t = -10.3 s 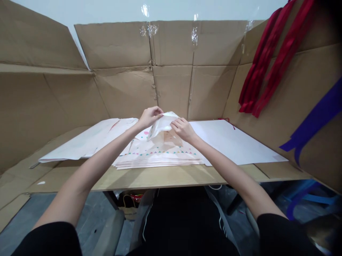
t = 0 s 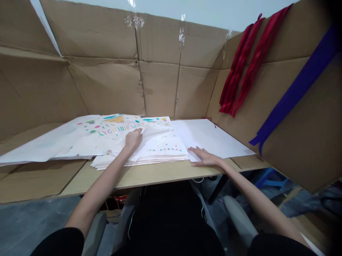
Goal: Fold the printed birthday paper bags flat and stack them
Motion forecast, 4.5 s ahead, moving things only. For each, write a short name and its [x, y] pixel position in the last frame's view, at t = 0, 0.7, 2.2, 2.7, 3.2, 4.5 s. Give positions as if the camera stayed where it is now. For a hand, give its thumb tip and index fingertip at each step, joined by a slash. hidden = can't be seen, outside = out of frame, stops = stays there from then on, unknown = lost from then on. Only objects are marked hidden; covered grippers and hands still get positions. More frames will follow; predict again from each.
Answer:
large white paper sheet: [207, 137] [208, 139] hidden [206, 155] [201, 154] [196, 151]
left hand: [140, 134]/[143, 132] [140, 135]/[142, 132] [146, 127]/[148, 126] [148, 132]/[150, 124] [150, 135]/[152, 136] [139, 154]/[141, 155]
right hand: [193, 166]/[188, 149] [197, 158]/[193, 155] unknown

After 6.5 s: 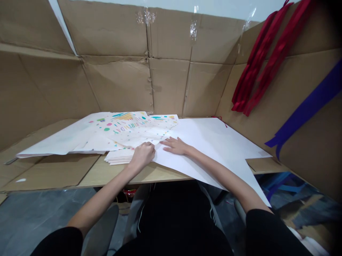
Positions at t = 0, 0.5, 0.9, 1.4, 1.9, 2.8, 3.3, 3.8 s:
printed birthday paper bag: [130, 131] [129, 130] [126, 130] [127, 130] [127, 129] [125, 129] [122, 128] [126, 130]
large white paper sheet: [202, 153] [197, 155] [194, 158] [190, 156] [186, 156] [185, 148] stops
left hand: [152, 149]/[153, 152] [151, 149]/[150, 151] [161, 142]/[164, 140] [167, 138]/[166, 136] [169, 138]/[167, 137] [166, 137]/[164, 136] [164, 139]/[162, 136] [168, 137]/[167, 136]
right hand: [162, 149]/[159, 142] [156, 146]/[156, 142] [169, 147]/[168, 141] [164, 144]/[164, 140] [159, 145]/[158, 143] [215, 144]/[219, 150] [212, 141]/[215, 144] [215, 144]/[215, 145]

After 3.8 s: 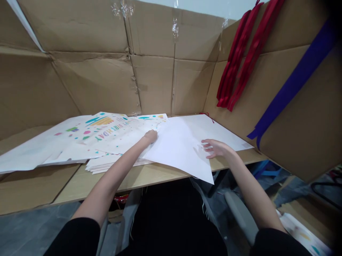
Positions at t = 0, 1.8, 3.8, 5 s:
printed birthday paper bag: [110, 134] hidden [155, 139] [157, 138]
large white paper sheet: [175, 146] [179, 141] [167, 158] hidden
right hand: [202, 141]/[202, 142] [196, 142]/[194, 135] [180, 145]/[181, 138] unknown

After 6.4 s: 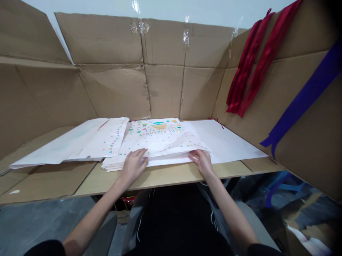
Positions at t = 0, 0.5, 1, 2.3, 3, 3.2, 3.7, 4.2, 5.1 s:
printed birthday paper bag: [163, 139] [161, 140] [160, 139] [161, 139] [161, 139] [160, 140] [156, 141] [152, 141] [152, 141]
left hand: [146, 158]/[148, 150] [125, 158]/[122, 147] [122, 160]/[120, 149] [121, 157]/[121, 150] [120, 159]/[122, 151] [119, 157]/[120, 150] [114, 160]/[116, 155] [117, 159]/[114, 159] [96, 159]/[103, 157]
right hand: [195, 149]/[195, 148] [204, 150]/[206, 159] [200, 153]/[199, 152] [203, 155]/[199, 145] [202, 155]/[198, 145] [199, 153]/[196, 146] [193, 147]/[190, 145] [187, 149]/[186, 143] [184, 152]/[180, 148]

